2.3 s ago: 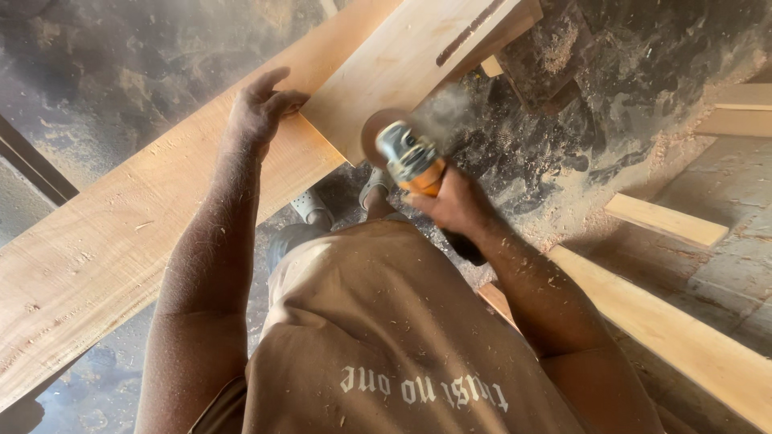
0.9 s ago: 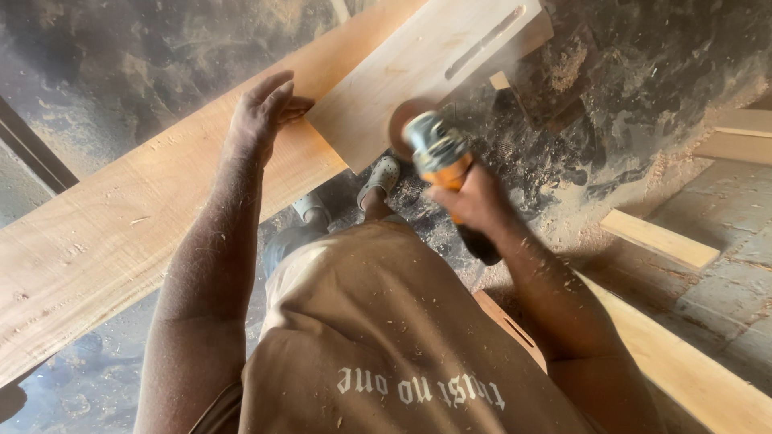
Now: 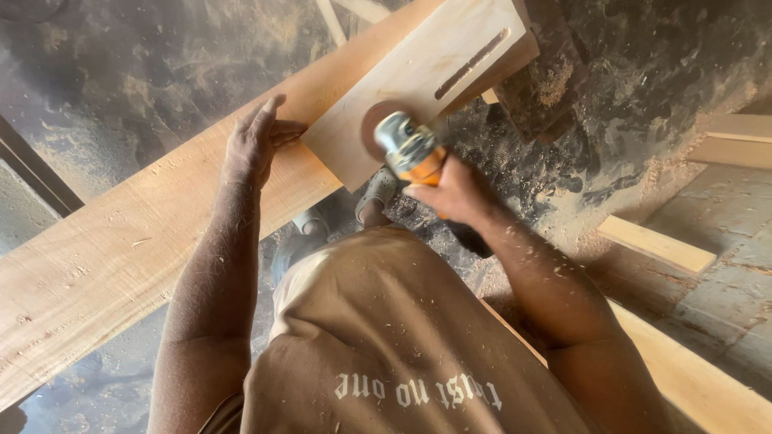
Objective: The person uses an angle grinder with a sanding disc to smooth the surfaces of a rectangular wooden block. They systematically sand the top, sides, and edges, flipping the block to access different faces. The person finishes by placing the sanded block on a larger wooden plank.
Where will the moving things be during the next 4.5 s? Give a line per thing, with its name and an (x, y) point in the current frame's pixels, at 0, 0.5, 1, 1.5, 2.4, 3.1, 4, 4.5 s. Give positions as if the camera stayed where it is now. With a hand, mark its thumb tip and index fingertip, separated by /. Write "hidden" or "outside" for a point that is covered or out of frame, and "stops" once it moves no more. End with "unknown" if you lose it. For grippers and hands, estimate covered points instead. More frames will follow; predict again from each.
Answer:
orange angle grinder: (425, 169) (416, 182) (428, 154) (426, 135) (520, 65) (499, 108) (524, 88) (412, 151)
rectangular wooden block with slot: (413, 87) (414, 84) (423, 66) (421, 93) (419, 101) (412, 97) (411, 97) (423, 89)
left hand: (268, 102)/(282, 98) (263, 103)/(279, 101) (303, 139)/(300, 120) (305, 145)/(294, 116) (323, 163)/(288, 136) (308, 154)/(282, 130) (305, 156)/(281, 133) (277, 156)/(262, 135)
right hand: (410, 192)/(422, 166) (402, 205)/(416, 168) (418, 173)/(427, 154) (420, 154)/(420, 138) (499, 68)/(504, 57) (484, 122)/(491, 108) (504, 92)/(511, 84) (410, 175)/(417, 148)

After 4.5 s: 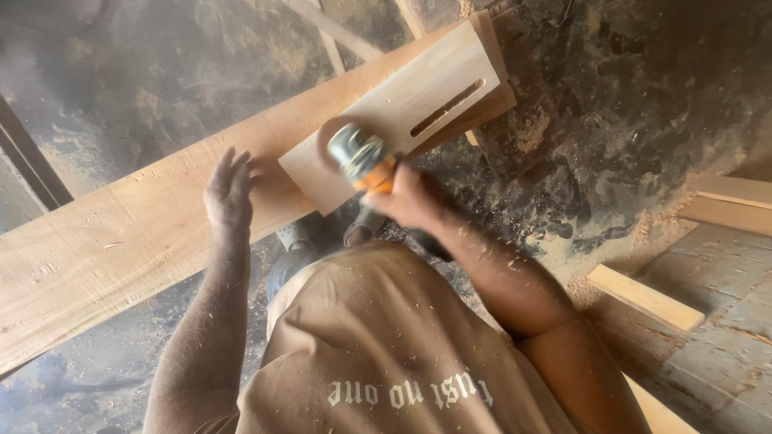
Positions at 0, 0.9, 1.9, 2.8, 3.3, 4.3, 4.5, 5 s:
orange angle grinder: (378, 176) (545, 97) (564, 150) (415, 145) (399, 134) (502, 73) (469, 94) (382, 152)
rectangular wooden block with slot: (392, 117) (419, 101) (410, 82) (399, 84) (399, 78) (375, 96) (385, 85) (404, 71)
left hand: (245, 167)/(233, 146) (359, 166)/(330, 109) (339, 150)/(332, 105) (321, 161)/(306, 124) (317, 150)/(308, 119) (310, 164)/(299, 130) (316, 159)/(302, 125) (321, 153)/(309, 116)
right hand: (373, 199)/(384, 174) (533, 82)/(542, 73) (556, 150)/(551, 135) (396, 171)/(402, 147) (376, 158)/(386, 128) (481, 86)/(489, 78) (448, 111)/(458, 96) (363, 181)/(381, 145)

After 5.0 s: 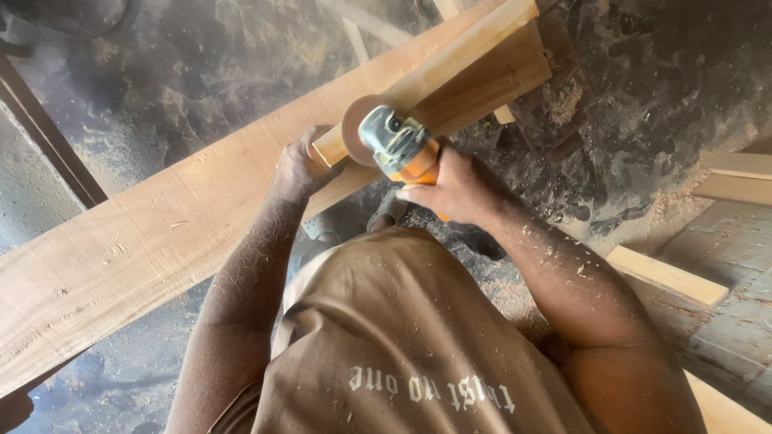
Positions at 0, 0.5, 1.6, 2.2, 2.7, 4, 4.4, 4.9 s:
orange angle grinder: (419, 165) (402, 172) (503, 109) (564, 67) (526, 90) (522, 94) (553, 78) (406, 167)
rectangular wooden block with slot: (428, 78) (430, 76) (396, 107) (389, 108) (384, 112) (386, 111) (399, 109) (421, 85)
left hand: (347, 165)/(332, 129) (349, 165)/(336, 133) (335, 169)/(323, 136) (297, 159)/(304, 146) (329, 175)/(312, 142) (322, 179)/(308, 145) (327, 186)/(314, 152) (336, 181)/(323, 141)
right hand: (402, 196)/(415, 158) (388, 205)/(398, 169) (487, 130)/(493, 113) (544, 73)/(551, 62) (506, 109)/(509, 94) (500, 110)/(507, 91) (531, 79)/(533, 72) (396, 199)/(398, 171)

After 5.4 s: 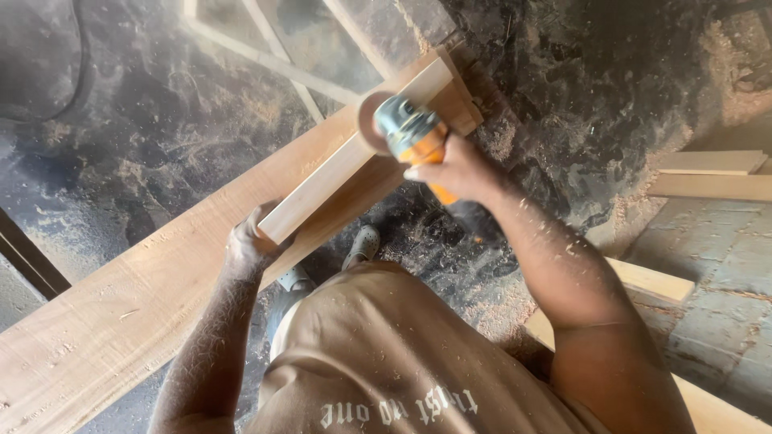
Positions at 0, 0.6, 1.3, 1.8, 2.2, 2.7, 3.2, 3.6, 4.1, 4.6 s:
orange angle grinder: (426, 154) (523, 154) (378, 181) (390, 151) (412, 137) (431, 130) (411, 142) (382, 171) (425, 140) (432, 150)
rectangular wooden block with slot: (353, 154) (351, 168) (330, 168) (322, 165) (328, 166) (326, 163) stops
left hand: (293, 230)/(276, 200) (307, 256)/(283, 233) (237, 207)/(199, 191) (236, 202)/(223, 190) (235, 203)/(223, 191) (232, 198)/(223, 184) stops
right hand: (411, 176)/(414, 150) (518, 148)/(514, 136) (369, 202)/(372, 186) (375, 165)/(382, 151) (392, 146)/(399, 136) (410, 133)/(418, 124) (394, 154)/(402, 143) (370, 189)/(379, 175) (402, 145)/(412, 130) (415, 153)/(426, 142)

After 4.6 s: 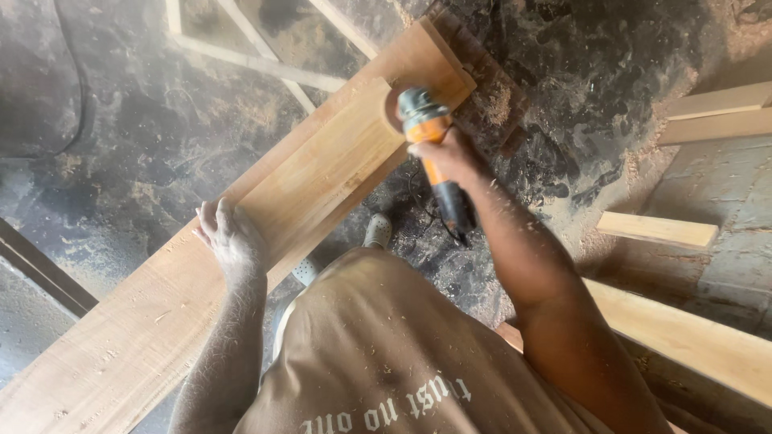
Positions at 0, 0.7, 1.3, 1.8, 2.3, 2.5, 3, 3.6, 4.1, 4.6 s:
orange angle grinder: (432, 145) (412, 191) (432, 182) (398, 172) (426, 148) (383, 180) (384, 191) (302, 228) (347, 196) (402, 161)
rectangular wooden block with slot: (323, 169) (329, 169) (328, 170) (333, 169) (333, 178) (328, 173) (325, 179) (336, 174) stops
left hand: (237, 216)/(230, 201) (241, 216)/(233, 205) (242, 217)/(235, 206) (243, 218)/(237, 206) (244, 220)/(236, 206) (243, 221)/(223, 205) (273, 268)/(255, 262) (295, 268)/(279, 269) (295, 269)/(281, 272) (276, 271)/(271, 267)
right hand: (415, 150)/(425, 137) (400, 210)/(404, 186) (419, 197)/(424, 179) (387, 191)/(393, 171) (411, 156)/(419, 149) (369, 198)/(379, 180) (375, 209)/(380, 194) (305, 256)/(311, 219) (341, 219)/(348, 193) (383, 172)/(389, 158)

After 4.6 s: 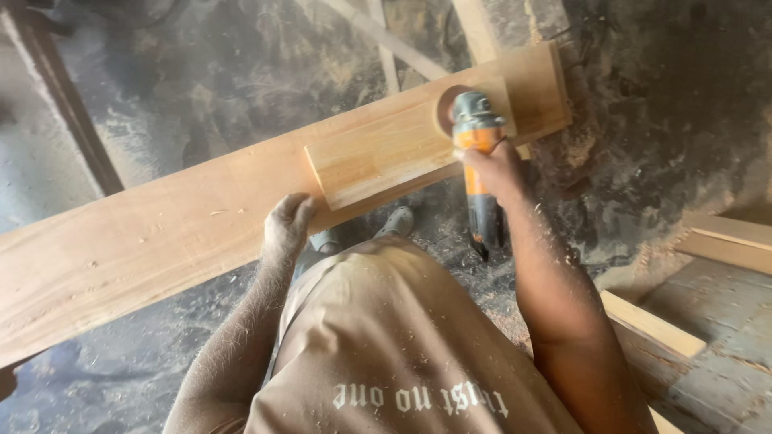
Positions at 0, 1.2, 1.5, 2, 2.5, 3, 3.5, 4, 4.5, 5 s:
orange angle grinder: (478, 152) (465, 177) (384, 197) (512, 179) (438, 214) (393, 226) (459, 211) (465, 205) (397, 235) (470, 214)
rectangular wooden block with slot: (410, 142) (409, 134) (409, 134) (409, 140) (424, 123) (412, 130) (410, 137) (413, 139) (427, 132) (404, 143)
left hand: (312, 203)/(307, 198) (220, 201)/(216, 191) (258, 137)/(256, 124) (302, 124)/(301, 110) (298, 115)/(302, 116) (288, 103)/(301, 112) (288, 115)/(293, 119) (287, 115)/(295, 119) (303, 101)/(315, 113) (274, 110)/(287, 122)
right hand: (457, 153)/(465, 145) (440, 187)/(449, 177) (374, 218)/(385, 193) (495, 180)/(500, 172) (418, 230)/(433, 209) (372, 242)/(396, 216) (440, 220)/(452, 209) (445, 210)/(454, 200) (378, 254)/(406, 223) (450, 222)/(463, 208)

